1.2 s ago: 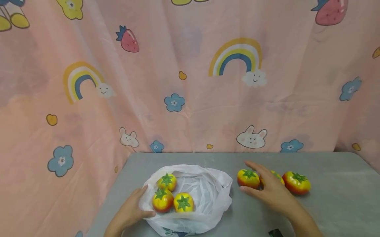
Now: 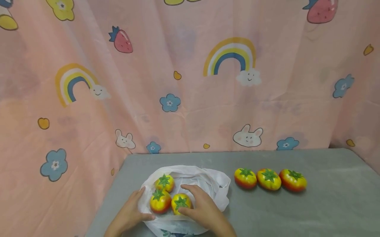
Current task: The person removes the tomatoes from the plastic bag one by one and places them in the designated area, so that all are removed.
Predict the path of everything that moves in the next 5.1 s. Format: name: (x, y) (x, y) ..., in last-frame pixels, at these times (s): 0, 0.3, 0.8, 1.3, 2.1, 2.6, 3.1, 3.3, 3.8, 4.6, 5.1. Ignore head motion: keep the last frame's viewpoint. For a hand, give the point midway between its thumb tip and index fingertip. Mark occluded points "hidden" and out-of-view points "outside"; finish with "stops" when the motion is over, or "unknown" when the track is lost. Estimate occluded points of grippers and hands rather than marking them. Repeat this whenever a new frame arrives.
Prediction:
yellow-red tomato: (181, 204) (181, 204) (181, 204) (182, 203) (181, 205) (186, 200) (186, 199) (188, 199) (199, 199) (210, 203) (218, 201)
right hand: (185, 198) (184, 199) (184, 203) (186, 201) (184, 204) (190, 198) (190, 198) (192, 197) (202, 197) (213, 200) (221, 198)

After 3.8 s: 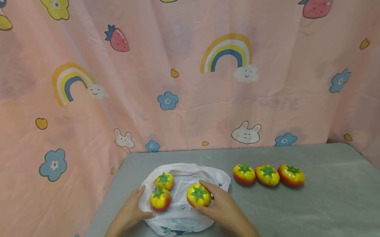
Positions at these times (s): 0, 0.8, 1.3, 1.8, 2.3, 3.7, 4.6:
yellow-red tomato: (198, 196) (210, 200) (218, 197) (224, 194) (231, 192) (250, 190) (250, 196)
right hand: (201, 194) (212, 197) (220, 194) (226, 192) (234, 188) (253, 187) (254, 193)

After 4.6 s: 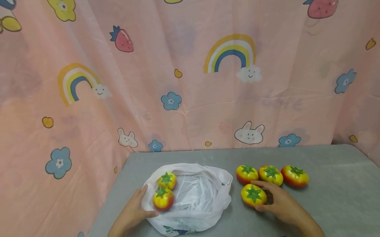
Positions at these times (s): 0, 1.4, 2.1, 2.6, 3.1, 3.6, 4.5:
right hand: (257, 193) (263, 191) (236, 187) (206, 185) (185, 184) (173, 189) (169, 197)

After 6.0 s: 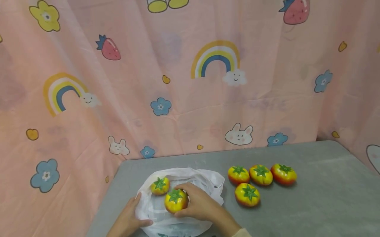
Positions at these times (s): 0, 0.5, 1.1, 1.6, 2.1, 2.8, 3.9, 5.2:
yellow-red tomato: (176, 201) (184, 201) (196, 202) (205, 202) (217, 201) (248, 192) (277, 190) (273, 194)
right hand: (180, 201) (187, 201) (198, 200) (207, 201) (220, 200) (252, 189) (282, 187) (278, 191)

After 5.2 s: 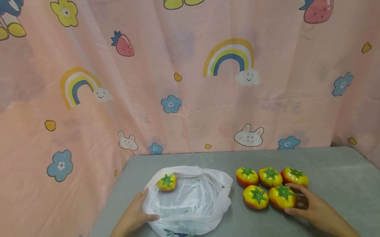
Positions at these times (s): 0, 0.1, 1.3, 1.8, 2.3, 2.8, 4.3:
yellow-red tomato: (167, 182) (167, 182) (167, 182) (167, 182) (167, 182) (167, 181) (171, 190)
right hand: (288, 196) (288, 196) (274, 176) (211, 171) (180, 178) (176, 182) (176, 189)

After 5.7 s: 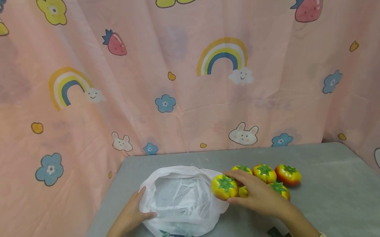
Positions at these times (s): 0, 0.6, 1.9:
yellow-red tomato: (225, 187) (266, 185) (303, 195)
right hand: (229, 186) (270, 183) (306, 194)

